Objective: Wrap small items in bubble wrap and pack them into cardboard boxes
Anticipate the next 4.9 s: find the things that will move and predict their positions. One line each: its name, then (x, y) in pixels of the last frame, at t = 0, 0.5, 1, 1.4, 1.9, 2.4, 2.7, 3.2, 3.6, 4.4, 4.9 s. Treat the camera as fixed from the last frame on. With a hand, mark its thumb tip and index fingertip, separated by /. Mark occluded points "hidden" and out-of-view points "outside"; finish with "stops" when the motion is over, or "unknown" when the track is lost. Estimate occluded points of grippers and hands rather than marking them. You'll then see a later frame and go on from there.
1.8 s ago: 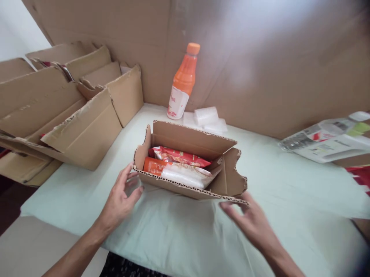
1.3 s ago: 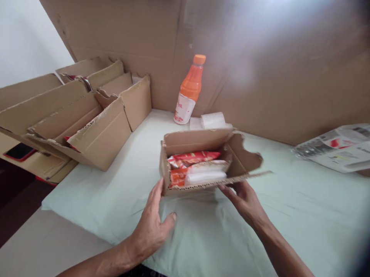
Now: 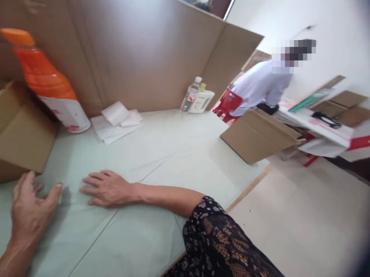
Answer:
cardboard box with white carton: (258, 136) (266, 139) (213, 150) (140, 175) (96, 170) (110, 173) (99, 171) (90, 173) (90, 141) (74, 132) (74, 132)
bubble wrap sheet: (115, 113) (115, 113) (115, 113) (115, 113) (115, 113) (116, 110) (155, 128) (164, 147) (164, 147) (161, 150) (147, 192)
left hand: (66, 182)/(41, 165) (147, 225)/(153, 202) (140, 219)/(135, 194) (113, 218)/(99, 200) (86, 213)/(69, 209) (84, 216)/(69, 213) (84, 213)/(66, 209) (84, 213)/(67, 208) (75, 170)/(68, 165) (68, 164)/(53, 158) (134, 225)/(145, 219)
right hand: (89, 203)/(84, 189) (259, 126)/(265, 125) (212, 148)/(212, 149) (185, 159)/(181, 156) (148, 165)/(142, 165) (124, 105)/(125, 105) (166, 138)/(161, 141) (157, 171)/(150, 156) (129, 154)/(127, 139) (160, 174)/(155, 172) (144, 198)/(140, 199)

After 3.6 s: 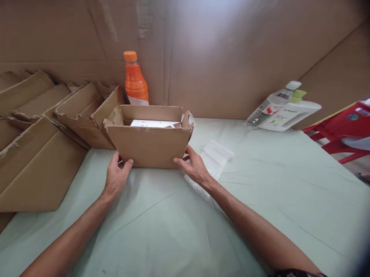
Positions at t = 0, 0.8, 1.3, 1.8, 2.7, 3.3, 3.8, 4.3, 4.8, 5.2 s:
cardboard box with white carton: (150, 138) (142, 128) (142, 128) (142, 128) (142, 128) (142, 128) (142, 128) (142, 128) (143, 129) (135, 181)
bubble wrap sheet: (212, 163) (207, 165) (183, 205) (181, 203) (180, 198) (179, 203) (175, 200) (171, 213) (207, 196) (164, 182)
left hand: (132, 157)/(129, 152) (129, 151)/(122, 143) (162, 231)/(174, 233) (160, 236)/(170, 235) (168, 218)/(171, 203) (167, 225)/(173, 210) (160, 211)/(158, 191) (159, 212)/(158, 186) (128, 129)/(134, 132) (89, 214)/(90, 212)
right hand: (174, 158)/(176, 143) (200, 191)/(195, 186) (179, 211)/(173, 209) (204, 215)/(197, 200) (187, 231)/(182, 221) (185, 229)/(179, 218) (185, 219)/(180, 210) (182, 220)/(179, 214) (212, 204)/(212, 197) unknown

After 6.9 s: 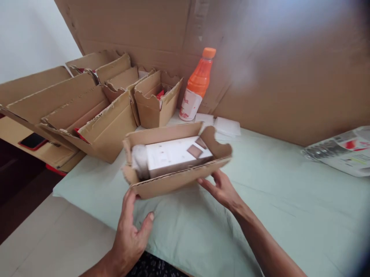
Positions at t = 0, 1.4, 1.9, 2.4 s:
cardboard box with white carton: (173, 162) (132, 131) stops
bubble wrap sheet: (139, 160) (139, 160) (116, 134) (112, 129)
left hand: (146, 211)/(135, 188) (130, 187)/(138, 179) (114, 139)/(114, 134) (91, 96)/(97, 101)
right hand: (197, 176)/(196, 167) (151, 190)/(148, 176) (157, 198)/(152, 185) (164, 178)/(161, 158)

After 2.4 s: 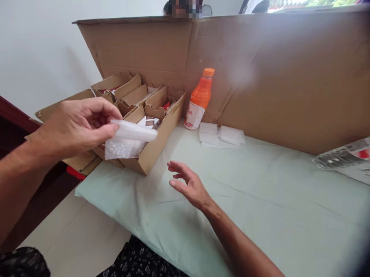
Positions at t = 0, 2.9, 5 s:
bubble wrap sheet: (128, 140) (209, 119) hidden
left hand: (119, 120)/(121, 121) (157, 79)/(153, 76) (205, 90)/(206, 90)
right hand: (169, 182)/(167, 164) (207, 89)/(204, 92) (206, 109)/(211, 91)

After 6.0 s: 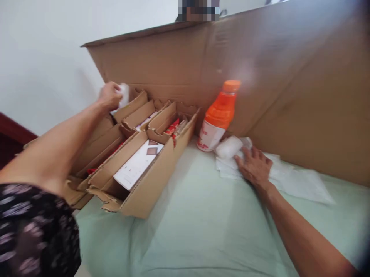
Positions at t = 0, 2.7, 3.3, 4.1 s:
bubble wrap sheet: hidden hidden (258, 157) (237, 153)
left hand: (122, 92)/(118, 89) (165, 194)/(169, 181) (202, 214)/(206, 205) (189, 226)/(198, 222)
right hand: (232, 154)/(238, 147) (329, 169)/(276, 136) (268, 157)/(273, 154) (229, 162)/(229, 155)

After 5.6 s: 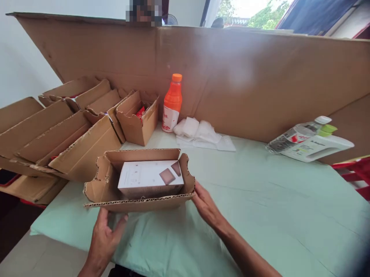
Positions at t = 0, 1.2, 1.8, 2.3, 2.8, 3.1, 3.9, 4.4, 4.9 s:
cardboard box with white carton: (145, 182) (218, 148) (219, 145) stops
bubble wrap sheet: (190, 128) (190, 128) (190, 128) (190, 128) (190, 128) (181, 124) (178, 164) (187, 187) (169, 189)
left hand: (125, 213)/(117, 202) (182, 164)/(183, 152) (182, 164)/(183, 152) (183, 165)/(180, 152) (175, 175)/(178, 163) (174, 175)/(180, 166) (166, 164)/(163, 154) (183, 186)/(176, 174) (148, 186)/(140, 164)

